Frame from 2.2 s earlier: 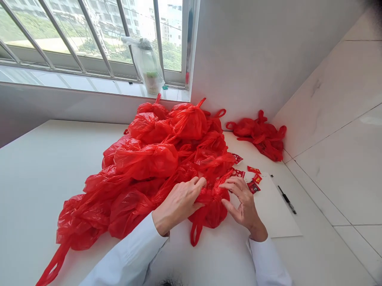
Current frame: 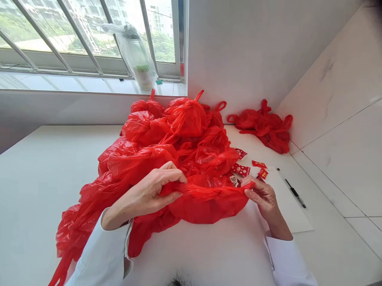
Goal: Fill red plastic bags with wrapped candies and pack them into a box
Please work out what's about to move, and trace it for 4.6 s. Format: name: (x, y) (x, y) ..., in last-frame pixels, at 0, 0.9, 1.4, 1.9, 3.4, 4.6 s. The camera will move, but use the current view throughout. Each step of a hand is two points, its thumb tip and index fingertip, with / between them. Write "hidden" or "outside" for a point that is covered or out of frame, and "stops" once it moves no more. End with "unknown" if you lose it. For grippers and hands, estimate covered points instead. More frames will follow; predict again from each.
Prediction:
red plastic bag of candies: (209, 204) (218, 208) (209, 212) (223, 211) (207, 224) (212, 220)
left hand: (178, 190)/(181, 193) (177, 226)/(179, 243) unknown
right hand: (245, 190)/(245, 196) (261, 187)/(264, 191) (233, 220)/(221, 217) (211, 275)/(200, 250) (238, 205)/(231, 205) unknown

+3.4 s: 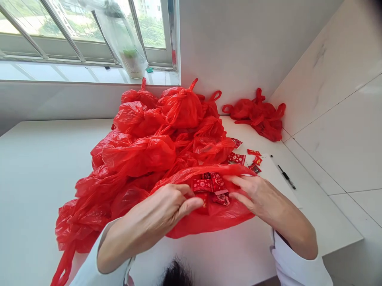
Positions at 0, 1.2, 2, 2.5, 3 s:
red plastic bag of candies: (206, 208) (211, 205) (211, 200) stops
left hand: (193, 211)/(192, 210) (190, 209)/(204, 206) (204, 189)/(199, 188) (203, 178)/(194, 189) (193, 197)/(206, 202)

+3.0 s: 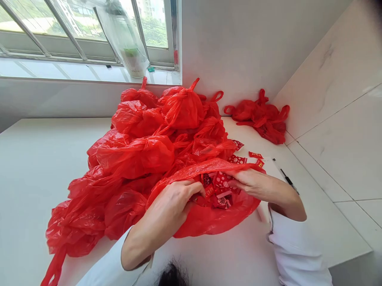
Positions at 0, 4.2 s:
red plastic bag of candies: (209, 203) (202, 207)
right hand: (230, 180)/(227, 187) (241, 184)/(245, 188)

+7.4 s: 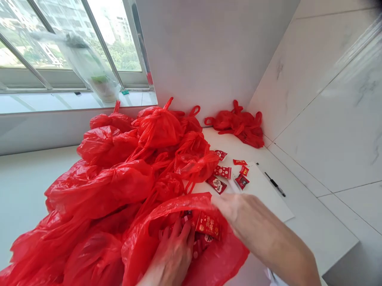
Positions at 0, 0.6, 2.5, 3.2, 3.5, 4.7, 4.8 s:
red plastic bag of candies: (188, 242) (196, 245) (192, 246) (185, 249) (186, 250) (193, 256) (193, 256)
dark red candy with white heart: (182, 236) (182, 236) (182, 236) (182, 236) (182, 236) (185, 231) (185, 229)
left hand: (179, 245)/(192, 231) (178, 260)/(196, 235) unknown
right hand: (238, 215)/(223, 222) (241, 200)/(230, 209) (239, 198)/(226, 202) (210, 194)/(203, 196) (212, 189)/(200, 186) (193, 229)/(187, 228) (193, 226)/(187, 226)

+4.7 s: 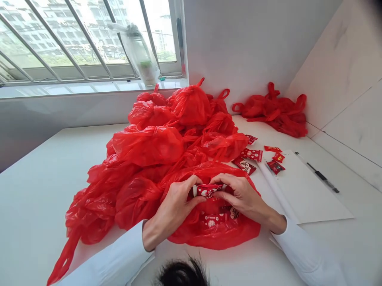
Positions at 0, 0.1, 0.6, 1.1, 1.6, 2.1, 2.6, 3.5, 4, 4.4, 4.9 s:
dark red candy with white heart: (207, 191) (208, 189) (208, 187) (207, 186) (209, 195) (206, 191) (202, 188) (191, 195) hidden hidden hidden
bright red candy with gold lettering: (215, 203) (215, 203) (215, 203) (215, 203) hidden hidden hidden (212, 194) stops
left hand: (205, 196)/(204, 192) (204, 195)/(203, 191) (205, 194)/(204, 185) (204, 195)/(203, 183) (210, 191)/(205, 193) (197, 184)/(202, 187) (189, 189)/(200, 186) (213, 195)/(210, 196) (212, 195)/(210, 202) (213, 199)/(205, 210) (211, 198)/(206, 205)
right hand: (215, 191)/(210, 189) (216, 189)/(209, 187) (216, 188)/(211, 173) (218, 186)/(211, 170) (217, 185)/(217, 192) (219, 185)/(220, 193) (218, 198)/(219, 200) (217, 192)/(219, 192) (216, 191)/(217, 193) (212, 200)/(213, 196) (214, 196)/(214, 195)

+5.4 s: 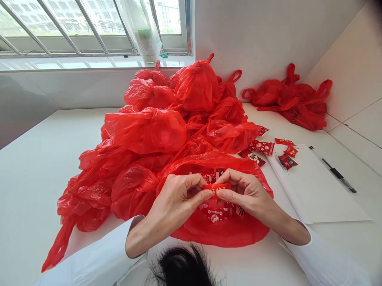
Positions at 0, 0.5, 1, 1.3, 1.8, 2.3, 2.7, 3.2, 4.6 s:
bright red candy with gold lettering: (217, 189) (215, 191) (215, 194) (214, 197) (217, 191) (217, 186) (218, 188) (221, 187) (214, 190)
left hand: (212, 190)/(202, 202) (213, 189)/(200, 200) (215, 188)/(196, 203) (214, 188)/(195, 205) (220, 194)/(209, 204) (215, 185)/(214, 192) (213, 186)/(211, 196) (211, 187)/(212, 194) (218, 188)/(212, 182)
right hand: (218, 193)/(216, 191) (219, 188)/(217, 191) (218, 190)/(218, 195) (219, 189)/(218, 195) (221, 185)/(219, 190) (223, 194)/(217, 178) (224, 196)/(216, 176) (227, 193)/(219, 170) (222, 190)/(220, 178)

